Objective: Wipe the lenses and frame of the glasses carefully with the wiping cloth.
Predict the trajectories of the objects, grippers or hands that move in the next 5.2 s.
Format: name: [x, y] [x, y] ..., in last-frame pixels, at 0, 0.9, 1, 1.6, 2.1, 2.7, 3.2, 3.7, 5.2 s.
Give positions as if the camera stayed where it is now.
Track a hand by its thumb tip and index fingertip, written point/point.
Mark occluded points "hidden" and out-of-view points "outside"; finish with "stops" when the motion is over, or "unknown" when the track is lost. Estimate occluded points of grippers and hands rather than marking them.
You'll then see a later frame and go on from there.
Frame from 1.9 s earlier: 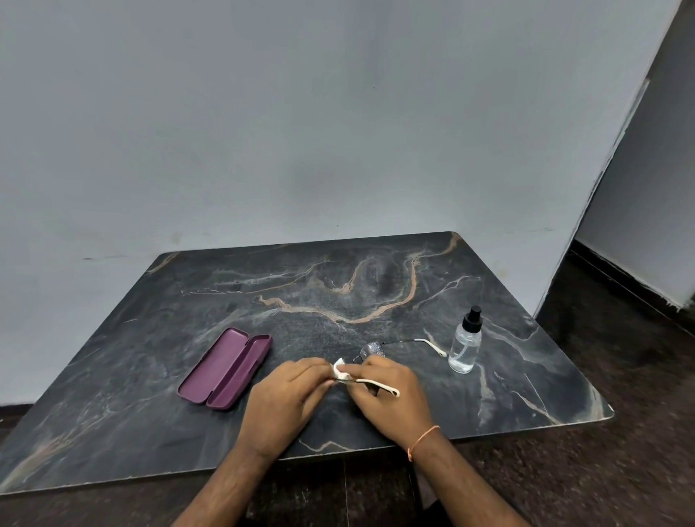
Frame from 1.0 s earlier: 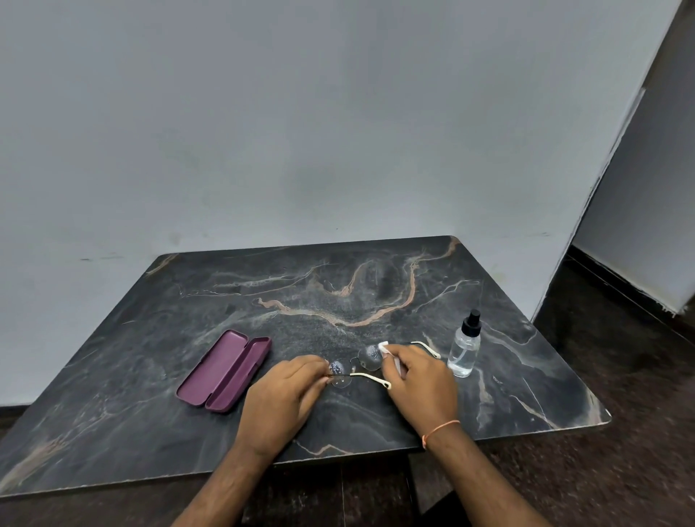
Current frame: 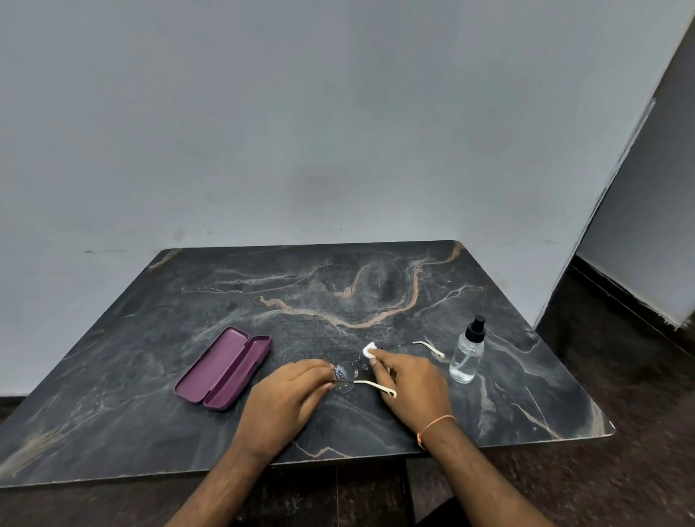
right hand: [373, 358]/[368, 346] [375, 364]/[369, 355] [371, 367]/[365, 356] [380, 360]/[392, 374] [375, 358]/[375, 355] [367, 364]/[361, 351] [372, 358]/[368, 344] [376, 359]/[376, 356] [376, 361]/[375, 358]

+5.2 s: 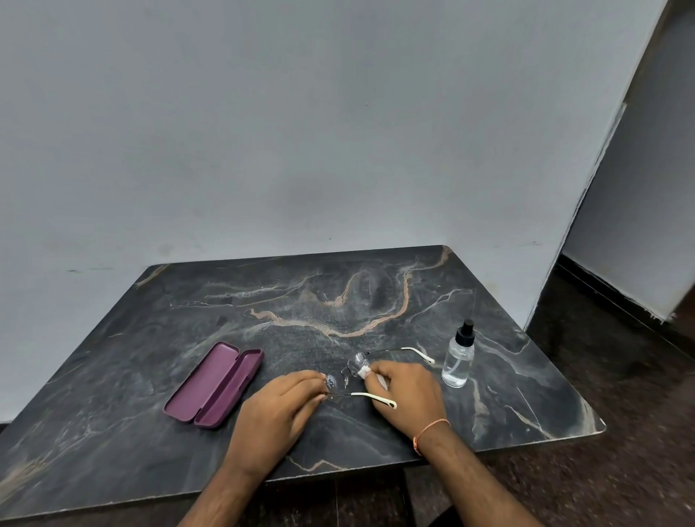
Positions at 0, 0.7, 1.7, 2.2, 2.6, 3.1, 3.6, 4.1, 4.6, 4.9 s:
wire-frame glasses with white temple tips: [352, 374] [332, 355] [333, 365] stops
white wiping cloth: [365, 372] [380, 359] [354, 368] [357, 369] [358, 368] [358, 361] [348, 363] [355, 364] [354, 372] [351, 360]
left hand: [321, 397]/[325, 390] [295, 372]/[297, 361] [294, 380]/[294, 368] [294, 383]/[294, 370] [293, 383]/[292, 369] [300, 389]/[299, 376] stops
right hand: [368, 370]/[368, 366] [382, 354]/[376, 353] [365, 367]/[353, 361] [364, 371]/[355, 361] [364, 371]/[355, 361] [367, 370]/[360, 358] [365, 365]/[352, 361] [363, 368]/[355, 361] stops

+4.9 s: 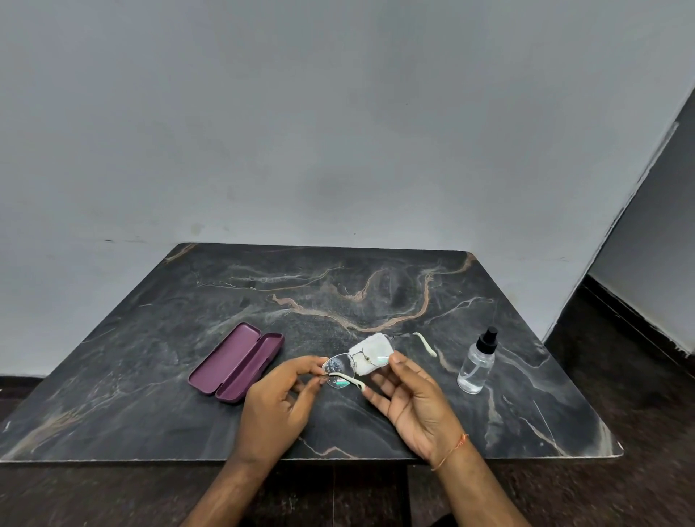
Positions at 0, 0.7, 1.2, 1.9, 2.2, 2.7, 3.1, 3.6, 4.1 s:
white wiping cloth: [370, 354] [376, 347] [378, 341] [355, 354] [330, 362] [332, 364] [332, 369] [331, 375] [332, 362]
left hand: [322, 377]/[322, 364] [323, 379]/[327, 364] [323, 380]/[330, 364] [322, 370]/[321, 361] [314, 362]/[310, 359] [321, 366]/[316, 363] [318, 368]/[317, 364] stops
right hand: [385, 363]/[377, 356] [387, 363]/[378, 346] [390, 361]/[382, 345] [366, 373]/[360, 356] [343, 373]/[334, 360] [349, 373]/[337, 363] [346, 380]/[332, 365] [343, 376]/[330, 368] [343, 383]/[335, 365]

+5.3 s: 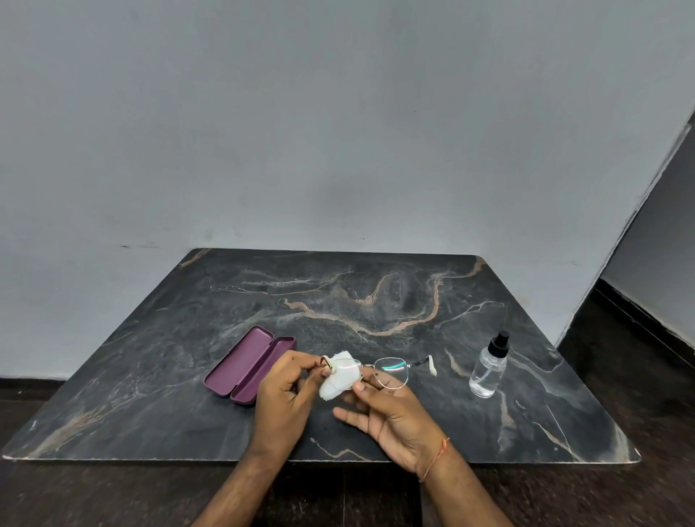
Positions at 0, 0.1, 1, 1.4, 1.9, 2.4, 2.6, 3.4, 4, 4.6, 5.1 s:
wire-frame glasses with white temple tips: [369, 369] [367, 365] [364, 344] [359, 346] [360, 348] [364, 354] [366, 355] [365, 358] [365, 361] [364, 356] [372, 369]
white wiping cloth: [340, 375] [342, 381] [348, 373] [371, 361] [390, 358] [383, 351] [375, 357] [380, 354] [376, 355] [397, 365] [365, 373]
left hand: [328, 365]/[327, 367] [325, 365]/[327, 363] [332, 378]/[330, 379] [323, 364]/[322, 362] [314, 359]/[313, 350] [329, 366]/[325, 359] [331, 365]/[328, 359] [327, 368]/[329, 359] [329, 365]/[328, 359] [324, 362]/[321, 359] [337, 375]/[333, 376]
right hand: [351, 389]/[342, 373] [350, 387]/[339, 372] [357, 380]/[345, 370] [374, 364]/[371, 357] [399, 358]/[395, 354] [394, 362]/[388, 350] [394, 363]/[381, 354] [389, 370]/[384, 354] [391, 365]/[384, 353] [397, 363]/[396, 356] [361, 379]/[360, 375]

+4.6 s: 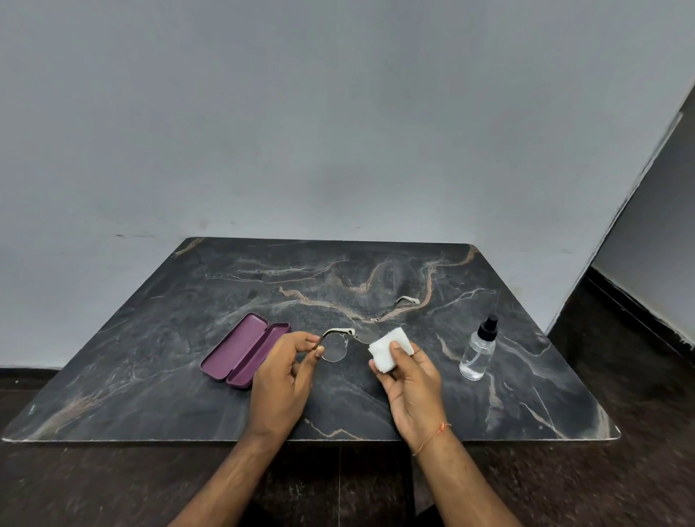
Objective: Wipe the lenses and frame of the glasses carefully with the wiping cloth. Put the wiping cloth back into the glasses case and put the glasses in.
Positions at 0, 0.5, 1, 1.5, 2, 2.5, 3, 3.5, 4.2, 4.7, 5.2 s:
wire-frame glasses with white temple tips: [357, 340] [361, 356] [359, 362] [362, 363] [363, 366] [356, 361] [354, 354] [344, 354] [363, 377] [370, 392] [354, 348]
white wiping cloth: [390, 349] [356, 358] [347, 359] [349, 363] [349, 373] [384, 378] [423, 398] [427, 412] stops
left hand: [317, 346]/[315, 343] [330, 359]/[326, 360] [332, 367]/[327, 366] [334, 369]/[329, 367] [332, 363]/[328, 366] [324, 356]/[320, 358] [321, 353]/[317, 352] [295, 347]/[291, 348] [319, 349]/[318, 340] [327, 373]/[339, 367] [331, 353]/[333, 350]
right hand: [389, 347]/[389, 340] [354, 362]/[353, 359] [352, 368]/[347, 371] [353, 370]/[347, 374] [357, 388]/[340, 372] [392, 374]/[386, 375] [432, 378]/[436, 362] [407, 335]/[404, 319] [391, 359]/[380, 350] [388, 369]/[380, 363] [380, 342]/[371, 343]

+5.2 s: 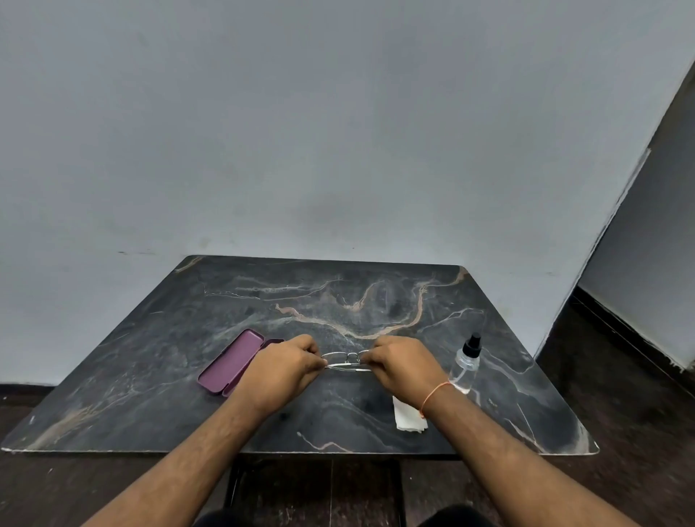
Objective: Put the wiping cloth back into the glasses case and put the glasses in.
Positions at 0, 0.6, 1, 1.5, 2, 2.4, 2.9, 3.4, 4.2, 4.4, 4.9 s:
wire-frame glasses with white temple tips: [344, 361] [345, 372] [350, 376] [342, 374] stops
white wiping cloth: [409, 415] [409, 415] [409, 415] [410, 416] [373, 414] [300, 423] [271, 429] [266, 447] [228, 373] [229, 356] [226, 373]
left hand: [323, 368]/[325, 365] [322, 390]/[324, 383] [319, 383]/[322, 378] [321, 398]/[327, 387] [346, 407]/[345, 388] [316, 407]/[324, 411] [293, 404]/[309, 405] [288, 421]/[296, 423] [236, 382]/[231, 390] [238, 368]/[231, 392] [234, 389]/[216, 410]
right hand: [371, 357]/[362, 359] [372, 376]/[366, 375] [389, 393]/[377, 387] [405, 404]/[425, 404] [376, 402]/[381, 388] [330, 415]/[326, 394] [304, 424]/[303, 417] [306, 410]/[302, 417] [273, 351]/[275, 349] [271, 335]/[274, 336] [269, 362]/[275, 356]

